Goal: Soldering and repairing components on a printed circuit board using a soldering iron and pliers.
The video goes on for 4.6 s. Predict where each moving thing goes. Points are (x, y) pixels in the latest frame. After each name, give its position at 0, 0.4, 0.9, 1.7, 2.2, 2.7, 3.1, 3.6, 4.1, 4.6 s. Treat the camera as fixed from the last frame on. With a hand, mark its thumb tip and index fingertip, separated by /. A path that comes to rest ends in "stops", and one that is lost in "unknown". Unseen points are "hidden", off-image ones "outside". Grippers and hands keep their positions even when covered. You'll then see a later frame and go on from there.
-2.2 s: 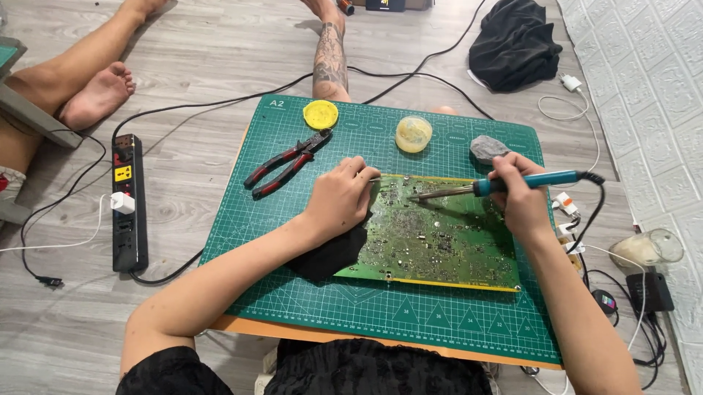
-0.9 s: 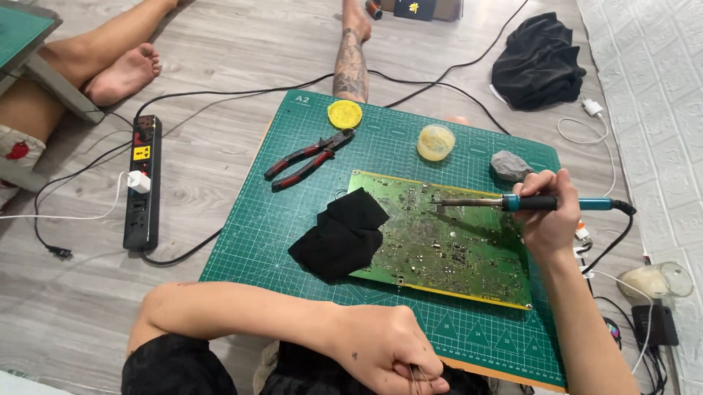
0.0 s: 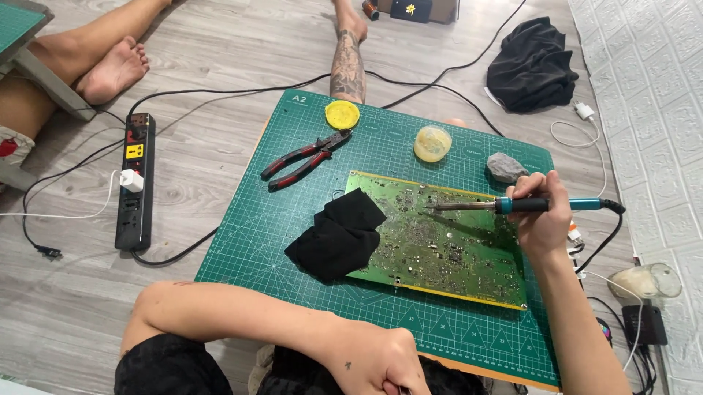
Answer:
teal soldering iron: (515, 204) (514, 204) (514, 204) (515, 203) (515, 204) (508, 201) (508, 197) (499, 197) stops
metal tweezers: (406, 378) (404, 381) (409, 345) (406, 327) (406, 317) (402, 254) (401, 217) (399, 182) stops
left hand: outside/(391, 391) (411, 393)/(385, 377) (426, 365)/(384, 346) (426, 342)/(386, 323) (421, 329)/(388, 316) (403, 203)/(398, 198) (390, 185)/(395, 176) (390, 188)/(395, 183) stops
right hand: (554, 171)/(525, 198) (554, 170)/(524, 196) (553, 168)/(523, 197) (555, 166)/(525, 194) (555, 168)/(523, 196) (547, 167)/(511, 194) (549, 164)/(513, 188) (502, 175)/(500, 193) stops

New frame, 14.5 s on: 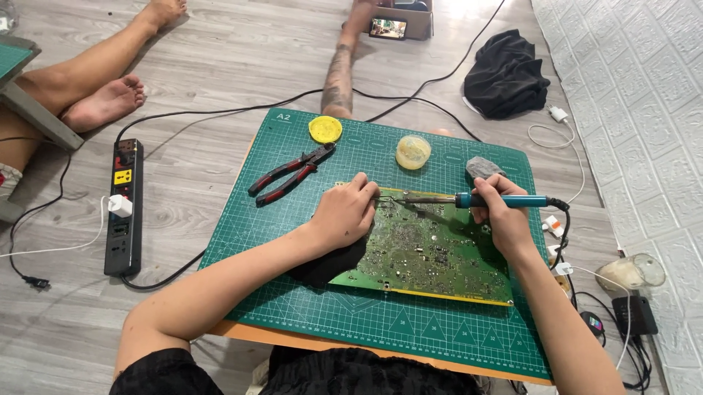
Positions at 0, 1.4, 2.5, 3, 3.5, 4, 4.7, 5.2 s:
right hand: (479, 179)/(474, 196) (476, 181)/(475, 195) (476, 182)/(474, 197) (480, 180)/(473, 197) (478, 180)/(472, 198) (479, 180)/(472, 197) (486, 187)/(483, 201) (493, 184)/(492, 195)

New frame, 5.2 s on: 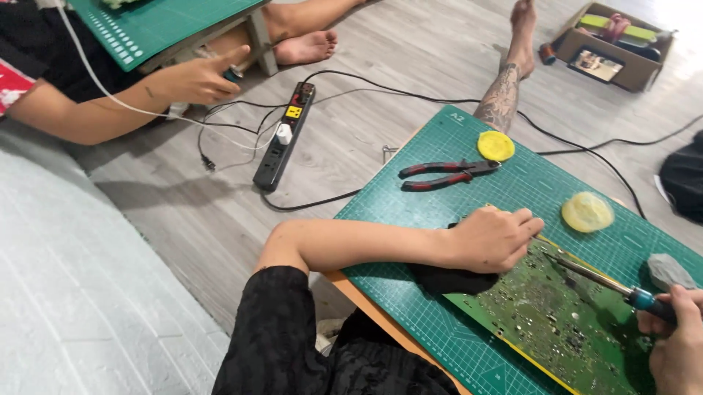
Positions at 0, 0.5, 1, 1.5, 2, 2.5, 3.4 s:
metal tweezers: hidden (535, 245) (521, 247) (507, 248) stops
left hand: (524, 243)/(529, 228) (520, 247)/(528, 230) (523, 253)/(524, 233) (345, 182)/(337, 161) (257, 139)/(245, 101) (257, 134)/(222, 95) (254, 131)/(243, 100)
right hand: (681, 290)/(672, 301) (681, 291)/(671, 301) (676, 293)/(669, 304) (672, 296)/(664, 311) stops

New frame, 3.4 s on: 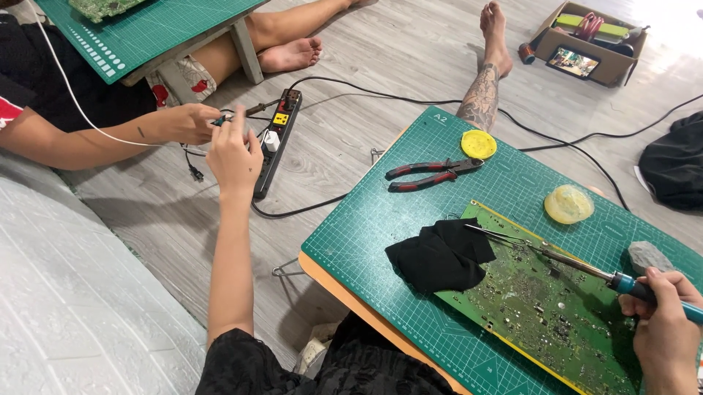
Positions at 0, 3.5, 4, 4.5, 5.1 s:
teal soldering iron: (626, 284) hidden hidden (613, 271) (561, 284)
metal tweezers: (497, 234) hidden (486, 246) (512, 233) (570, 204)
left hand: (246, 132)/(233, 102) (491, 246)/(494, 246) (495, 248)/(500, 242) (489, 246)/(511, 230) (512, 245)/(539, 247)

